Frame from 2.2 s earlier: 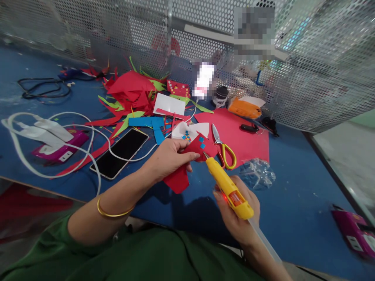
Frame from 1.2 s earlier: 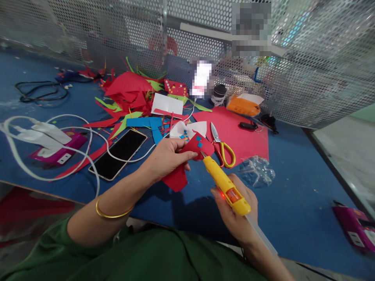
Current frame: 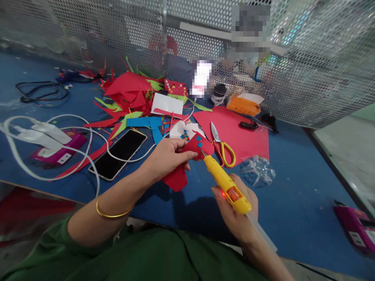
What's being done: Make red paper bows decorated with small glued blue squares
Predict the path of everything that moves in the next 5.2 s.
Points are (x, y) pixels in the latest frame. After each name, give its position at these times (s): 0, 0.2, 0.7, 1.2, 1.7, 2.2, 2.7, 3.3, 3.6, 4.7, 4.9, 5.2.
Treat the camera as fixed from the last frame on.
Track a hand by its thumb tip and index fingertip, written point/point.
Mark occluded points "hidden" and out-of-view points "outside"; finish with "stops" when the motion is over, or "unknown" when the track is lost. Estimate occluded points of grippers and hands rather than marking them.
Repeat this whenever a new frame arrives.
red paper bow cutout: (186, 159) (186, 159) (186, 158) (186, 158) (180, 152) (166, 136) stops
yellow hot glue gun: (227, 186) (228, 186) (230, 187) (250, 192) (274, 162) (264, 165) (258, 166) stops
left hand: (199, 153)/(197, 157) (199, 153)/(197, 157) (199, 152)/(196, 156) (199, 152)/(196, 155) (191, 144)/(189, 147) (174, 126)/(174, 128) (170, 123)/(170, 125) (172, 124)/(173, 127) stops
right hand: (213, 187)/(220, 191) (213, 187)/(220, 191) (215, 186)/(221, 191) (228, 190)/(227, 187) (267, 168)/(272, 163) (267, 168)/(268, 158) (190, 133)/(188, 136) (189, 138)/(189, 141) (187, 139)/(189, 140) (191, 126)/(190, 129) stops

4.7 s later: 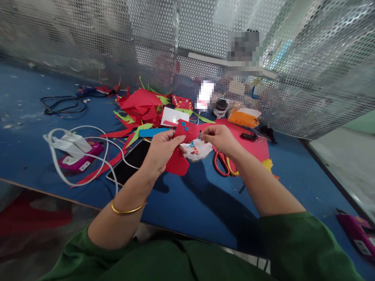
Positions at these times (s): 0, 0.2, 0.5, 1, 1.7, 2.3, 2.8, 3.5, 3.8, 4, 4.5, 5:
red paper bow cutout: (181, 144) (181, 145) (180, 144) (180, 142) (180, 142) (181, 143) (195, 160) (204, 165) stops
small blue paper square: (200, 137) (201, 136) (200, 135) hidden hidden (200, 133) (217, 152) (224, 156) (215, 162) stops
left hand: (188, 136)/(188, 138) (189, 136)/(188, 138) (187, 136)/(187, 138) (187, 134)/(187, 137) (186, 134)/(187, 135) (187, 135)/(187, 137) (206, 154)/(204, 157) (215, 164)/(211, 165) (216, 163)/(213, 163) (217, 165)/(213, 164) (219, 165)/(213, 165) (218, 165)/(214, 168)
right hand: (201, 137)/(199, 139) (202, 137)/(201, 139) (201, 137)/(200, 138) (195, 145)/(192, 147) (193, 141)/(191, 143) (199, 133)/(201, 136) (217, 150)/(217, 152) (227, 155)/(224, 156) (221, 160)/(217, 163) (220, 162)/(216, 163) (225, 160)/(220, 159) (222, 161)/(221, 163)

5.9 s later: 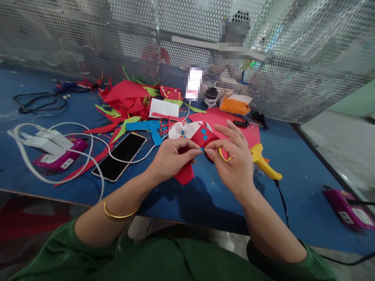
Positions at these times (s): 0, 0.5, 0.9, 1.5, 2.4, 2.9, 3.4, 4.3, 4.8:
red paper bow cutout: (192, 152) (193, 151) (191, 148) (189, 154) (188, 161) stops
small blue paper square: (203, 150) (202, 149) (215, 144) (209, 148) (202, 152) (200, 151) (200, 150) (198, 151) (197, 152)
left hand: (203, 151)/(200, 156) (203, 151)/(201, 154) (200, 146)/(198, 150) (202, 150)/(187, 143) (202, 153)/(197, 156) (201, 152)/(195, 157) (200, 151)/(198, 154) stops
right hand: (209, 146)/(208, 150) (207, 149)/(206, 153) (216, 143)/(217, 147) (211, 146)/(211, 150) (207, 150)/(207, 154) (211, 146)/(212, 145) (206, 149)/(210, 140) (205, 151)/(207, 142) (204, 151)/(207, 142)

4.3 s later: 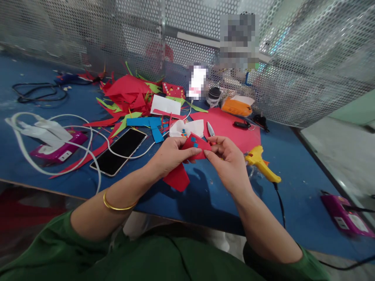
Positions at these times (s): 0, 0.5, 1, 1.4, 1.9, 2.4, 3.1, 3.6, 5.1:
red paper bow cutout: (186, 158) (186, 158) (185, 160) (189, 152) (198, 143) (200, 152) (204, 139) (203, 138) (204, 148)
small blue paper square: (199, 150) (198, 151) (198, 152) (203, 146) (214, 142) hidden hidden hidden (208, 169)
left hand: (207, 151)/(199, 153) (207, 150)/(198, 152) (202, 139)/(192, 147) (203, 142)/(193, 147) (197, 141)/(193, 145) (200, 143)/(201, 141) (193, 133)/(188, 130) (192, 129)/(190, 127) (193, 135)/(195, 135)
right hand: (205, 150)/(208, 141) (205, 150)/(208, 141) (205, 150)/(207, 141) (209, 143)/(214, 136) (217, 138)/(224, 129) (209, 149)/(204, 144) (213, 141)/(213, 136) (213, 142)/(212, 137) unknown

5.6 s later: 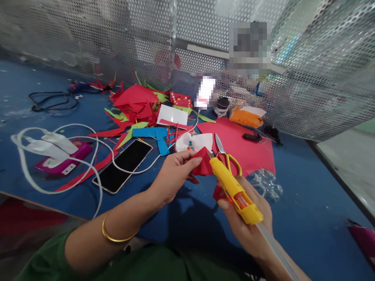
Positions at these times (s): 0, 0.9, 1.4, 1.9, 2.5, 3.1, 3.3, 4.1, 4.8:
right hand: (218, 195)/(221, 188) (219, 194)/(222, 191) (219, 193)/(222, 191) (219, 194)/(222, 193) (219, 193)/(222, 191) (219, 193)/(223, 192) (219, 193)/(223, 192) (220, 193)/(222, 191) (221, 191)/(226, 195)

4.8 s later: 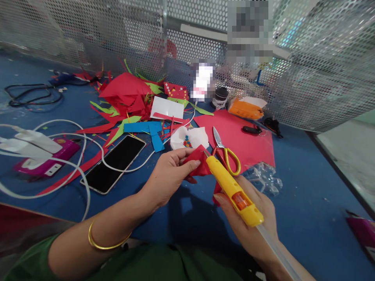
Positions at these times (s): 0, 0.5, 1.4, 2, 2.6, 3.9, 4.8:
red paper bow cutout: (203, 165) (216, 172) (176, 130) (160, 123) (160, 124) (205, 160) (204, 163)
yellow hot glue gun: (234, 191) (280, 181) (265, 160) stops
small blue paper square: hidden (224, 196) (192, 146) (177, 129) (178, 130) hidden hidden
left hand: (206, 161)/(207, 154) (207, 160)/(204, 152) (156, 127)/(153, 121) (140, 127)/(135, 122) (143, 127)/(136, 124) (205, 155)/(200, 142) (207, 160)/(204, 159)
right hand: (218, 191)/(223, 193) (254, 181)/(252, 178) (266, 167)/(256, 156) (188, 138)/(188, 139) (190, 138)/(188, 141) (212, 159)/(210, 162) (210, 160)/(207, 160)

